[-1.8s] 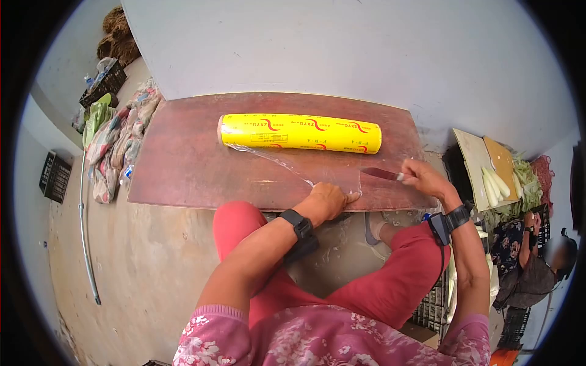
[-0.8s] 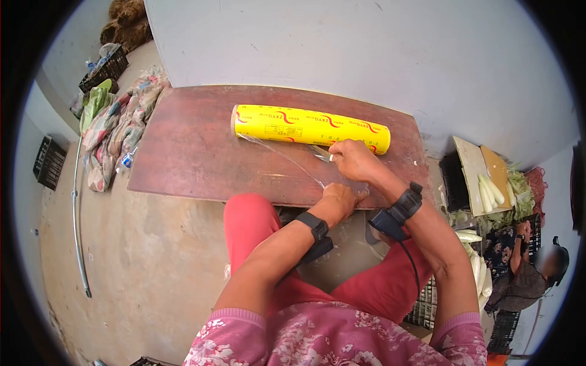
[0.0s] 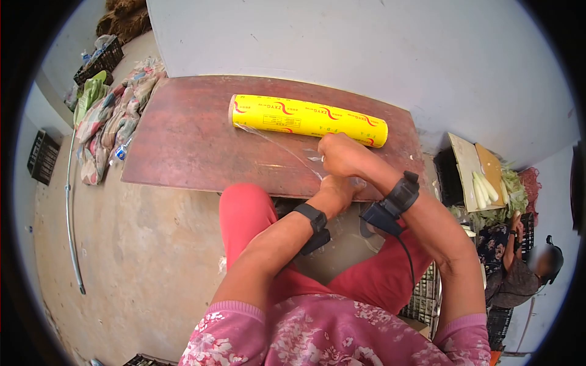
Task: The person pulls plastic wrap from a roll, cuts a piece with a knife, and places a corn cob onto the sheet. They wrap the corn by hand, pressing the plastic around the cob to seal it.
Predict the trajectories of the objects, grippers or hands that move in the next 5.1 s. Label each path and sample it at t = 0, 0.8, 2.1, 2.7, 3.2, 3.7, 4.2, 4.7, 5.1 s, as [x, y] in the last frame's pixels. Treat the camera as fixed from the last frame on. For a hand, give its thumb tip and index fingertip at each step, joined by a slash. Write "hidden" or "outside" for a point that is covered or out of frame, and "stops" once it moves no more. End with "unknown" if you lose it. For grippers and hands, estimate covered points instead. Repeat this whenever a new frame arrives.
knife with pink handle: [319, 158] [329, 158] [323, 175] [402, 170] [406, 167] stops
right hand: [331, 159]/[327, 159] [341, 161]/[339, 158] [336, 173]/[334, 171] [410, 175]/[411, 176] [385, 175]/[386, 177] [368, 186]/[369, 182] [368, 185]/[369, 180] [374, 189]/[374, 184] [378, 189]/[376, 187]

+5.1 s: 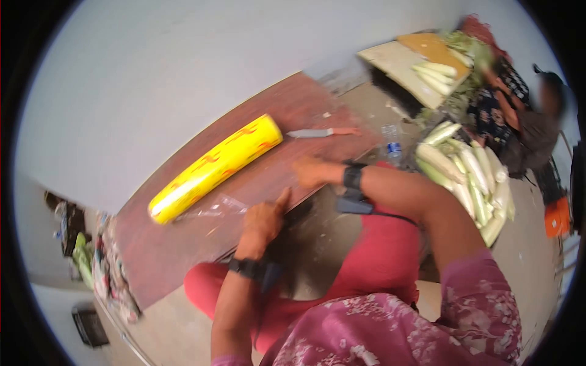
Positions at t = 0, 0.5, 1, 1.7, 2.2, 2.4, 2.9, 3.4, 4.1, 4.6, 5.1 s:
husked corn cob: [433, 83] [433, 83] [433, 83] [433, 83] [313, 134] [263, 160] [255, 191] stops
left hand: [279, 209]/[287, 188] [282, 207]/[292, 190] [277, 208]/[291, 190] [275, 210]/[290, 189] [275, 213]/[287, 188] [275, 215]/[285, 189] [278, 213]/[285, 194] [257, 221]/[255, 210] [235, 212]/[240, 207] [233, 214]/[237, 214] [231, 219]/[234, 219]
right hand: [305, 179]/[304, 177] [328, 153]/[336, 153] [429, 96]/[437, 83] [439, 94]/[447, 89] [336, 142]/[332, 123] [286, 164]/[281, 143] [276, 189]/[261, 173] stops

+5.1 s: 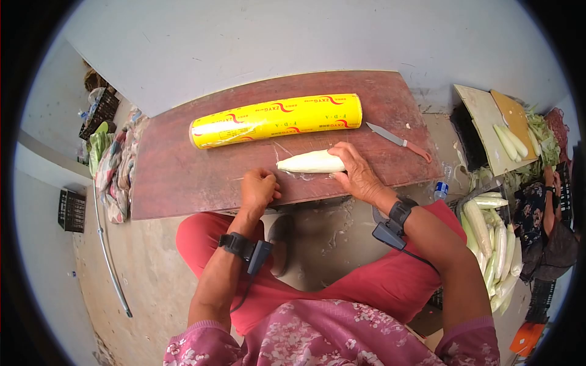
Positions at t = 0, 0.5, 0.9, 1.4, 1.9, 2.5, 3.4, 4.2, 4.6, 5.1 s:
husked corn cob: [311, 162] [313, 161] [313, 161] [315, 159] [317, 155] [320, 154] [322, 150] [323, 148] [321, 150] [314, 158]
left hand: [273, 176]/[276, 178] [292, 174]/[292, 178] [285, 181]/[286, 183] [284, 160]/[288, 160] [301, 159]/[299, 151] [317, 165]/[313, 144] [320, 163]/[312, 142] [322, 155]/[313, 146] [320, 151]/[314, 145] [302, 145]/[294, 149]
right hand: [337, 174]/[333, 151] [337, 174]/[332, 151] [336, 174]/[332, 151] [338, 166]/[332, 145] [337, 161]/[328, 142] [344, 178]/[352, 168] [357, 155]/[354, 152] [356, 135]/[358, 132] [331, 155]/[328, 140] [326, 154]/[324, 149]

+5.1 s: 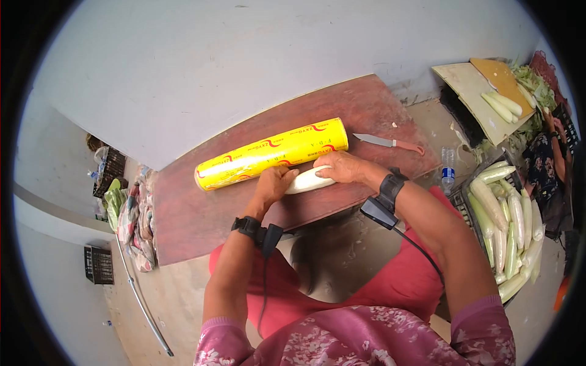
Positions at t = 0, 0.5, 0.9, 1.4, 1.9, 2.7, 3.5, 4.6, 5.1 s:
left hand: [296, 171]/[290, 176] [263, 186]/[267, 181] [275, 193]/[280, 189] [279, 191]/[276, 187] [278, 189]/[273, 189] [287, 190]/[282, 185] [282, 186]/[277, 184] [279, 190]/[279, 186] [275, 176]/[274, 179]

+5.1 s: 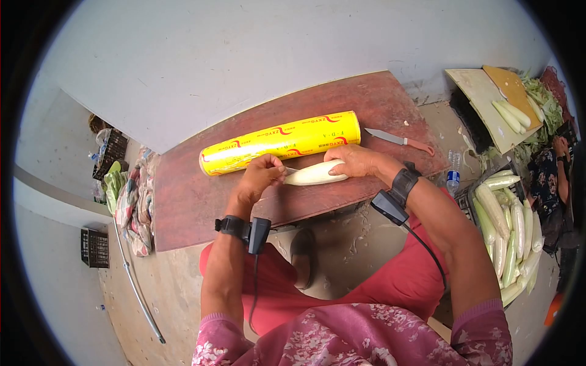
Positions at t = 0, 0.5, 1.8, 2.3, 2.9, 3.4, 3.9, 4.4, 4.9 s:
left hand: [284, 166]/[283, 168] [283, 169]/[283, 167] [281, 186]/[279, 187] [285, 183]/[287, 182] [301, 196]/[288, 186] [292, 196]/[284, 193] [288, 188]/[283, 192] [285, 185]/[282, 190] [284, 182]/[279, 188]
right hand: [331, 174]/[328, 165] [332, 174]/[327, 164] [332, 176]/[325, 163] [332, 175]/[326, 164] [335, 180]/[326, 164] [336, 188]/[328, 166] [330, 176]/[328, 163] stops

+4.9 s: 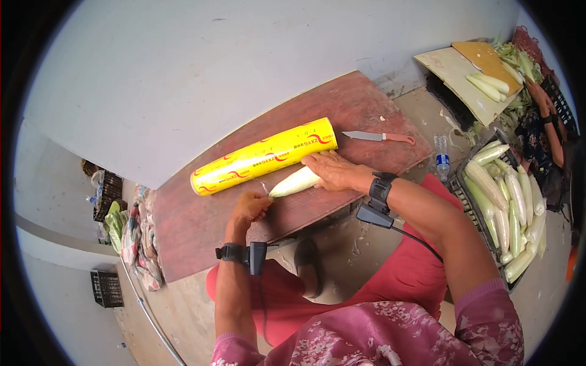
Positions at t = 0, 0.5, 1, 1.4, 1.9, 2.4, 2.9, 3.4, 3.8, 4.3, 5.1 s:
left hand: [272, 198]/[269, 205] [271, 186]/[268, 199] [295, 186]/[289, 173] [314, 190]/[302, 166] [315, 187]/[301, 162] [314, 187]/[302, 165] [312, 189]/[303, 168] [312, 188]/[302, 168] [312, 188]/[303, 168] [310, 189]/[303, 165] [305, 192]/[310, 171]
right hand: [318, 183]/[309, 164] [315, 182]/[311, 169] [317, 180]/[311, 169] [319, 178]/[310, 165] [328, 156]/[334, 156] [316, 165]/[322, 161] [321, 150]/[323, 145] [318, 162]/[328, 162] [317, 163]/[326, 163] [319, 153]/[322, 148] [319, 151]/[320, 148]

